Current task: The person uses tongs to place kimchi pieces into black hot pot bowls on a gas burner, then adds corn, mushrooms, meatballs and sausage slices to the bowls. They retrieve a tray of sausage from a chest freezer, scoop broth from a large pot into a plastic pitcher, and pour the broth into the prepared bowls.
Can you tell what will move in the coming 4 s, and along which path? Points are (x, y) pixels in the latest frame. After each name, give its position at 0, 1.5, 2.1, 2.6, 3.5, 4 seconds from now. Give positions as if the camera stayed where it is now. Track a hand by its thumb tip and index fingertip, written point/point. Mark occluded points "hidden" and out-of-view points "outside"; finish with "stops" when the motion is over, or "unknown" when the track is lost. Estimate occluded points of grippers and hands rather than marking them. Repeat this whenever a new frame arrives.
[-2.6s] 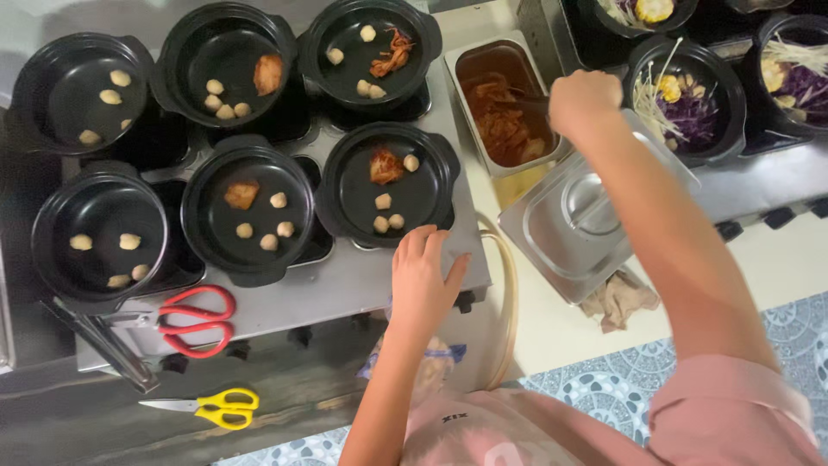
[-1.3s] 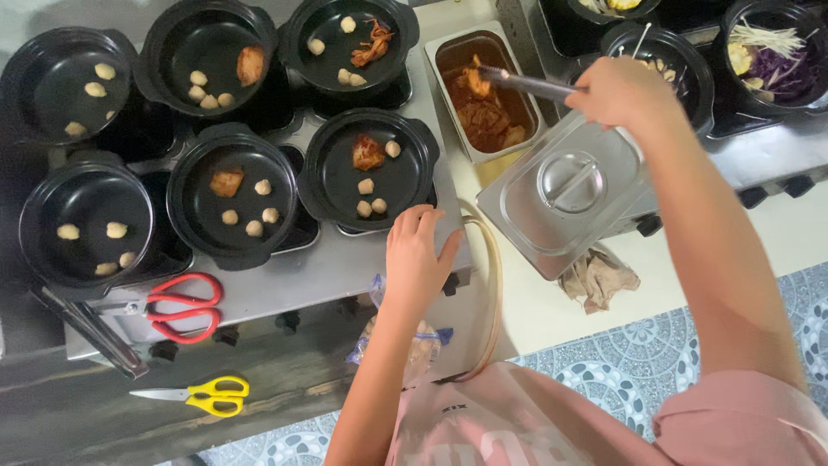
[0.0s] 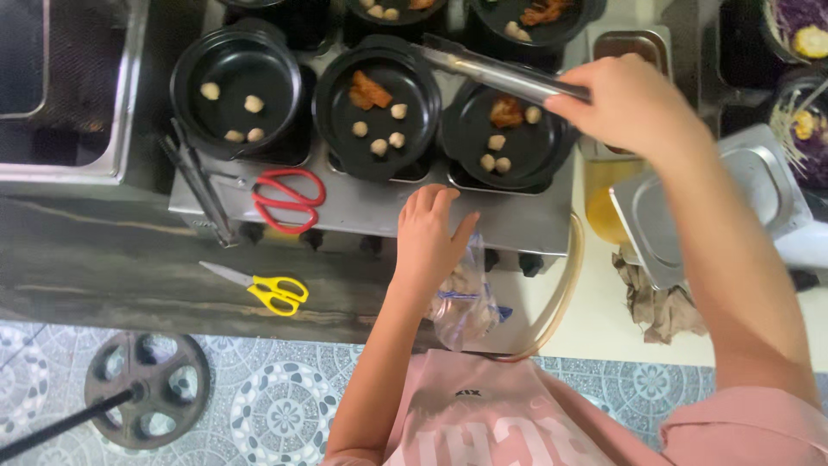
steel serving tongs: (505, 75) (413, 119) (405, 110) (332, 85) (467, 95) (691, 114)
square kimchi piece: (362, 97) (362, 97) (362, 89) (270, 57) (263, 85) (263, 85)
left hand: (473, 218)/(454, 194) (453, 233)/(435, 207) (429, 229)/(411, 204) (387, 208)/(364, 187) (436, 227)/(420, 198) (579, 239)/(570, 207)
right hand: (553, 108)/(563, 97) (445, 143)/(463, 133) (451, 140)/(469, 141) (389, 119)/(397, 115) (507, 145)/(521, 123) (714, 148)/(738, 150)

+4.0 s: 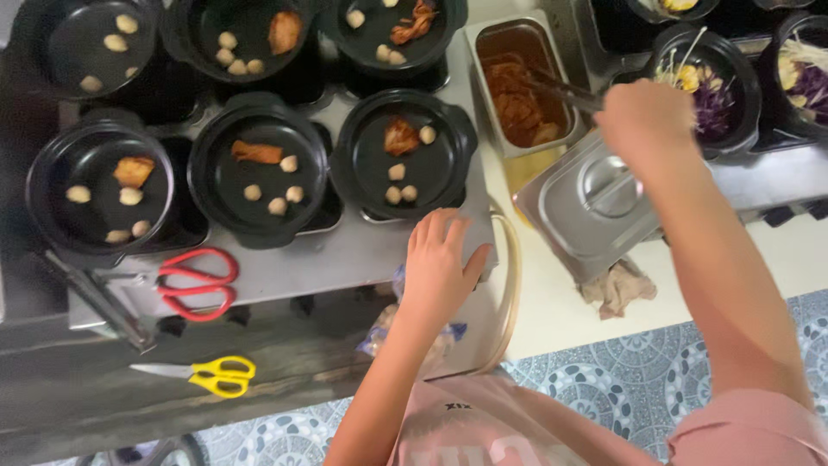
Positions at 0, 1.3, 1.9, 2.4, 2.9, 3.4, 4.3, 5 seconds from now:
steel serving tongs: (569, 93) (582, 101) (624, 95) (453, 83) (175, 144) (351, 116) (550, 103) (565, 94)
pale kimchi chunk: hidden (539, 126) (536, 105) (309, 112) (138, 156) (148, 164) stops
left hand: (484, 250)/(467, 222) (517, 214)/(507, 191) (519, 227)/(507, 206) (406, 254)/(386, 236) (262, 290)/(236, 280) (362, 267)/(341, 251) (508, 256)/(492, 236) (518, 248)/(503, 229)
right hand: (598, 121)/(621, 117) (621, 94)/(630, 92) (673, 106)/(686, 118) (506, 89)/(513, 101) (219, 151)/(228, 140) (410, 147)/(412, 121) (584, 93)/(579, 96) (606, 88)/(600, 87)

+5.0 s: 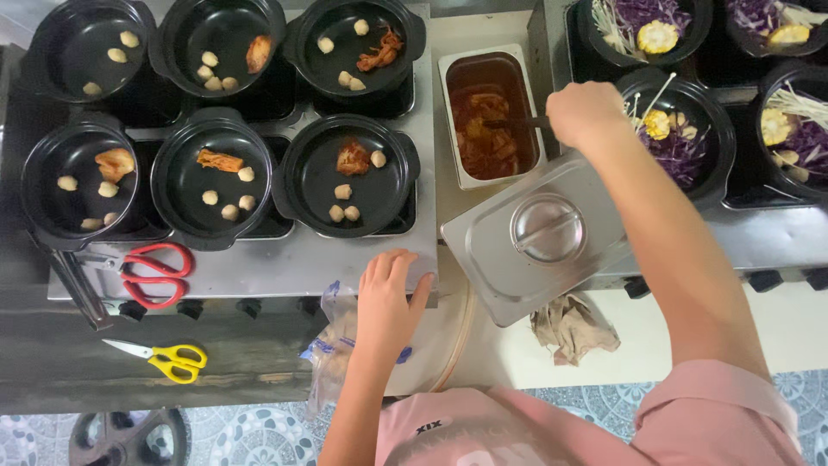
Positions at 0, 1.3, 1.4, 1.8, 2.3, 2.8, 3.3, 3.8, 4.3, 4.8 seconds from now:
steel serving tongs: (524, 123) (571, 103) (545, 88) (335, 58) (108, 43) (66, 52) (391, 197) (629, 233) (722, 207) (622, 225)
rectangular steel lid: (547, 230) (547, 230) (547, 230) (547, 230) (547, 230) (547, 230) (547, 230) (540, 232) (497, 84) (487, 93)
dark red kimchi piece: hidden (460, 49) (428, 33) (239, 29) (88, 31) (77, 79) stops
left hand: (428, 278)/(413, 257) (429, 260)/(412, 239) (407, 252)/(390, 230) (262, 239)/(238, 222) (145, 258)/(123, 244) (142, 270)/(121, 254) (325, 305)/(314, 278) (539, 234)/(538, 216) (508, 60)/(501, 61) (495, 90)/(486, 88)
right hand: (564, 121)/(562, 119) (610, 126)/(601, 132) (587, 113)/(577, 119) (362, 72)/(356, 69) (134, 59)/(140, 57) (101, 82)/(112, 78) (419, 264)/(416, 235) (624, 294)/(602, 278) (681, 289)/(656, 285) (613, 286)/(598, 273)

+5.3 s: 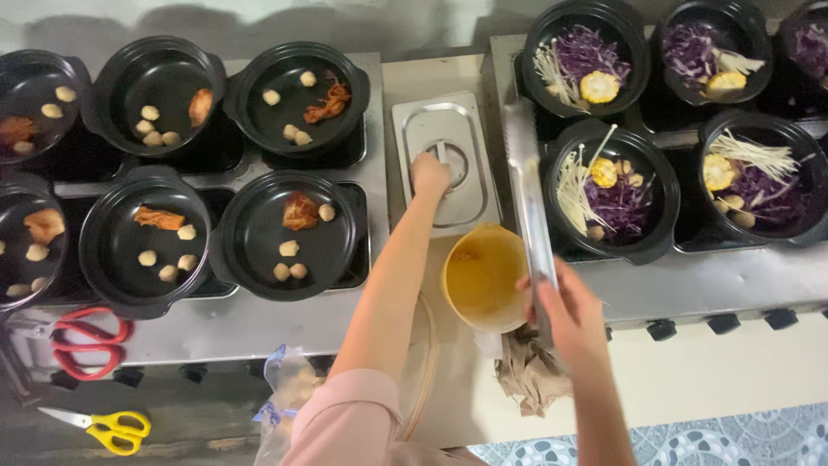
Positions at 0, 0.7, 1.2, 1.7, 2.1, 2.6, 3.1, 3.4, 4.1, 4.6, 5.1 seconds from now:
steel serving tongs: (530, 214) (443, 144) (451, 173) stops
zip bag of meatballs: (287, 395) (287, 395) (287, 395) (314, 418) (321, 413) (462, 461) (680, 413) (658, 385) outside (825, 328) (825, 328)
left hand: (451, 161)/(442, 170) (432, 235)/(427, 231) (402, 303)/(404, 298) outside/(243, 449) outside/(277, 446) outside (724, 439)/(719, 422) (719, 382)/(708, 367) outside outside outside
right hand: (543, 282)/(531, 262) (480, 178)/(487, 165) (494, 219)/(496, 205) outside/(450, 460) outside outside outside outside outside outside outside

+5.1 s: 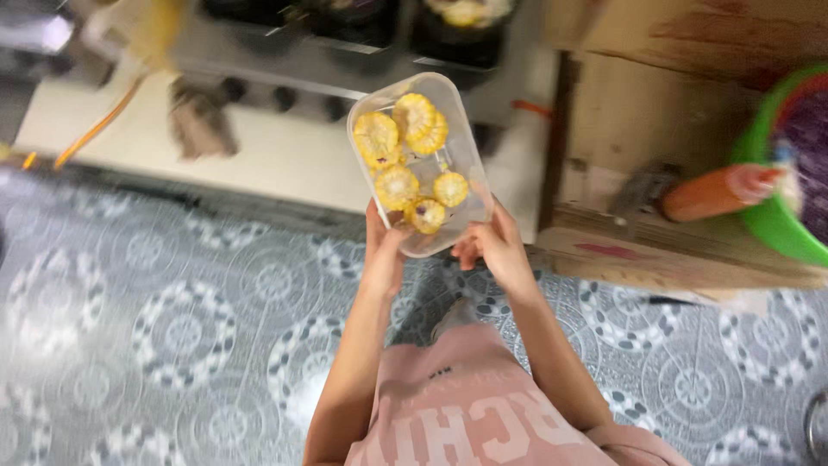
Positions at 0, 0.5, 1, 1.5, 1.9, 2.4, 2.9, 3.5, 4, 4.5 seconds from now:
clear plastic corn container: (419, 164) (201, 260) (135, 254) (54, 191) (48, 131) (47, 97) (27, 81) outside outside outside
corn cob slice: (417, 118) (95, 257) (19, 235) outside outside outside outside stops
corn cob slice: (430, 133) (149, 252) (67, 183) outside outside outside outside outside outside outside
corn cob slice: (375, 135) (74, 291) (0, 266) outside outside outside outside outside outside outside
corn cob slice: (396, 186) (140, 316) (53, 290) outside outside outside outside outside outside outside
left hand: (406, 231)/(384, 191) (174, 346)/(151, 311) (96, 299)/(66, 292) outside outside outside outside outside outside outside
right hand: (472, 223)/(470, 187) (159, 292)/(141, 277) (58, 247)/(61, 219) outside outside outside outside outside outside outside

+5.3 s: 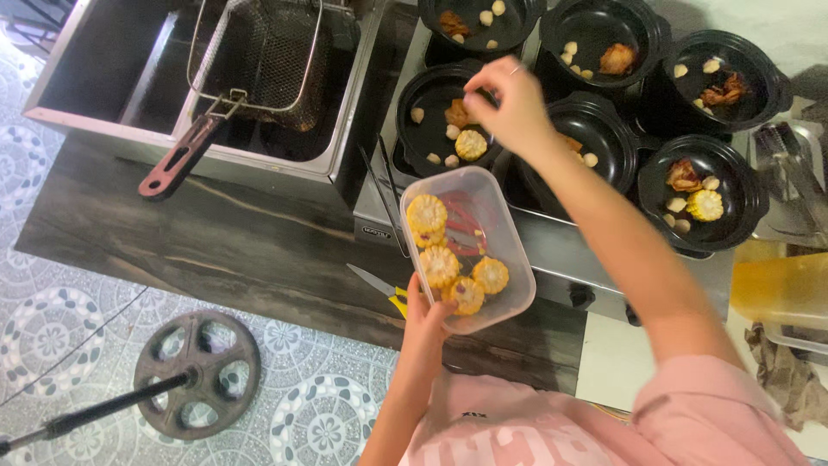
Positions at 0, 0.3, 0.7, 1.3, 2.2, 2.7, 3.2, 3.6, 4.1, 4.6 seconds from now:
clear plastic corn container: (467, 250) (490, 235) (498, 216) (432, 142) (511, 155) (532, 170) (582, 184) (615, 206) (638, 203) (622, 197)
corn cob slice: (426, 214) (450, 196) (477, 171) (503, 30) stops
corn cob slice: (430, 237) (452, 222) (458, 195) (389, 117) (524, 104) (598, 73) (609, 73) stops
corn cob slice: (439, 267) (458, 251) (466, 229) (404, 159) (484, 168) (503, 178) (548, 188) (582, 208) (648, 212) (764, 82)
left hand: (450, 305)/(430, 265) (473, 290)/(445, 251) (482, 268)/(447, 235) (420, 190)/(388, 169) (493, 202)/(471, 169) (517, 212)/(485, 180) (551, 233)/(527, 187) (586, 260)/(552, 206) (612, 257)/(571, 211) (612, 248)/(565, 209)
right hand: (468, 101)/(473, 89) (468, 219)/(451, 179) (474, 199)/(476, 147) (500, 42)/(504, 14) (532, 138)/(524, 88) (592, 79)/(600, 57) (599, 198)/(585, 170) (615, 236)/(612, 207) (639, 221)/(651, 189) (762, 81)/(789, 58)

